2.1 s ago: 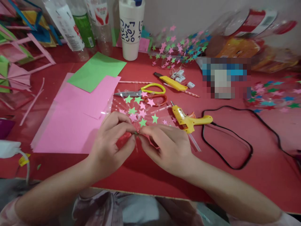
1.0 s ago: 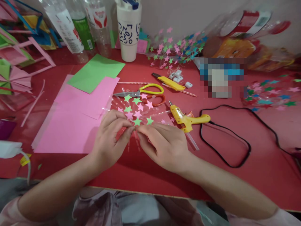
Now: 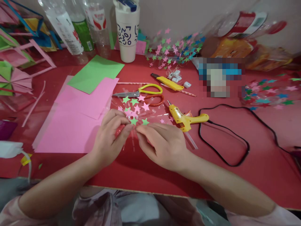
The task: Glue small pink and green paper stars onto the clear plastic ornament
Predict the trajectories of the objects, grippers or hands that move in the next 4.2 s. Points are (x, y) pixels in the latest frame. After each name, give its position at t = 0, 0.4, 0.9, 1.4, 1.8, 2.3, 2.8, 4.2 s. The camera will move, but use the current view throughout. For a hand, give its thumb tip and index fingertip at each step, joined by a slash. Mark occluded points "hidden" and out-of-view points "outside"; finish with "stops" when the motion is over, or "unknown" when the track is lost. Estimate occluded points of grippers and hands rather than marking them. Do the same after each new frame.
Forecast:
clear plastic ornament with stars: (134, 115) (133, 115) (133, 117) (134, 116) (133, 116) (131, 116) (131, 116) (128, 118)
small green paper star: hidden hidden (131, 131) (133, 131) (132, 134) (127, 129) stops
left hand: (130, 123)/(129, 129) (128, 122)/(127, 129) (126, 127)/(131, 131) (127, 129)/(133, 130) (125, 127)/(132, 127) (120, 124)/(124, 125) (117, 122)/(126, 125) (116, 120)/(116, 129)
right hand: (140, 132)/(138, 133) (140, 132)/(138, 133) (137, 133)/(137, 132) (138, 132)/(139, 136) (137, 132)/(137, 135) (144, 129)/(140, 126) (132, 132)/(129, 131) (125, 136)/(128, 128)

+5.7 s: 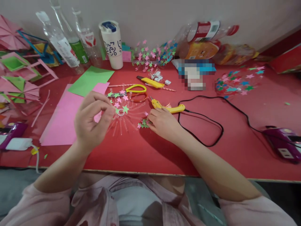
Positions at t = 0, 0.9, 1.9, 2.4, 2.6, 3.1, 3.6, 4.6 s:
yellow hot glue gun: (165, 108) (165, 108) (156, 130) (155, 129) (155, 129) (155, 129) (155, 130) (160, 107)
small pink paper star: hidden (135, 137) (118, 115) stops
left hand: (112, 107)/(114, 115) (130, 135)/(131, 139) (114, 115)/(116, 121) (114, 117)/(116, 122) (114, 117)/(116, 122) (114, 117)/(116, 122) (114, 117)/(117, 122) (112, 116)/(113, 122)
right hand: (148, 121)/(149, 122) (147, 124)/(144, 126) (144, 138)/(149, 133) (144, 136)/(153, 135) (143, 135)/(153, 135) (143, 135)/(154, 135) (143, 135)/(155, 135) (168, 109)/(161, 105)

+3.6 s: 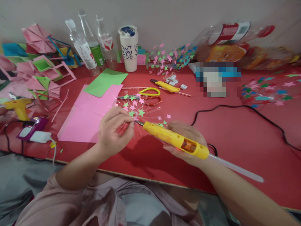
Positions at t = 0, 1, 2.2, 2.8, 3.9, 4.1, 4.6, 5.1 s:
yellow hot glue gun: (174, 138) (174, 112) stops
small pink paper star: (135, 118) (134, 119) (121, 115) (136, 126) stops
left hand: (130, 121)/(133, 126) (128, 120)/(130, 126) (118, 117)/(121, 117) (131, 123)/(134, 118) (132, 124)/(136, 121) (133, 125)/(136, 122) (132, 123)/(136, 122) (131, 124)/(135, 124)
right hand: (159, 143)/(172, 144) (184, 116)/(176, 110) (146, 123)/(146, 126) (139, 125)/(139, 127) stops

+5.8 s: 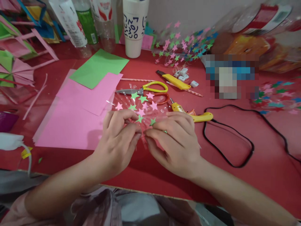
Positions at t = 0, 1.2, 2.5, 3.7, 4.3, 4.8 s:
left hand: (136, 131)/(140, 133) (135, 128)/(138, 130) (136, 127)/(139, 129) (125, 128)/(131, 124) stops
right hand: (148, 134)/(146, 135) (149, 133)/(147, 135) (147, 132)/(145, 131) (147, 136)/(143, 137) (143, 133)/(140, 133) (143, 134)/(140, 133)

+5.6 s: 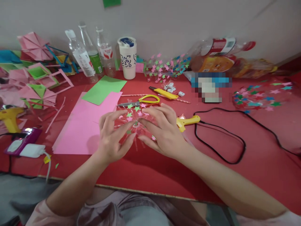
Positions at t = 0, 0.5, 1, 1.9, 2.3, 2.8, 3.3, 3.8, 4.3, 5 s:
clear plastic ornament with stars: (135, 123) (135, 123) (135, 123) (137, 124) (136, 123) (139, 120) (138, 120) (141, 121) stops
small green paper star: (129, 132) (128, 131) (128, 131) (123, 128) (120, 123) (123, 119) (124, 122) hidden hidden hidden
small pink paper star: (137, 132) (137, 132) (137, 132) (132, 132) (127, 130) (129, 122) (133, 125) (131, 127) hidden hidden
left hand: (132, 131)/(136, 123) (125, 127)/(129, 125) (109, 110)/(113, 110) (119, 104)/(120, 109) (120, 104)/(126, 108) (121, 103)/(127, 105) (121, 96)/(124, 103) (125, 110)/(125, 99) (125, 113)/(128, 100) (141, 137)/(143, 137)
right hand: (137, 136)/(138, 120) (150, 123)/(148, 112) (160, 115)/(155, 114) (156, 129)/(153, 128) (157, 128)/(153, 130) (161, 124)/(157, 127) (163, 126)/(156, 125) (165, 132)/(154, 129) (161, 135)/(149, 133) (164, 137)/(163, 135)

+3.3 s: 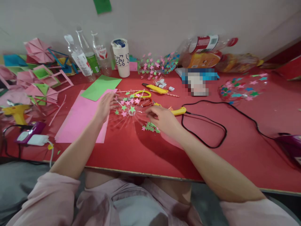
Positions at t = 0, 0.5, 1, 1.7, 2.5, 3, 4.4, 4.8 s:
yellow hot glue gun: (169, 111) (169, 111) (169, 111) (169, 111) (169, 111) (169, 111) (173, 128) (163, 136)
small pink paper star: (124, 114) (121, 114) hidden hidden hidden (119, 110) hidden hidden
small green paper star: hidden hidden hidden hidden hidden (159, 122) (133, 115) (134, 115)
left hand: (114, 90)/(117, 96) (115, 100)/(117, 92) (115, 102)/(119, 92) (127, 121)/(130, 122) (132, 125)/(135, 125) (142, 134)/(145, 132) (129, 116)/(130, 119) (130, 116)/(132, 118)
right hand: (151, 116)/(145, 115) (153, 120)/(143, 118) (149, 123)/(139, 121) (154, 126)/(154, 126) (159, 125)/(159, 127) (160, 121)/(161, 125) (158, 127)/(160, 120) (151, 138)/(160, 136)

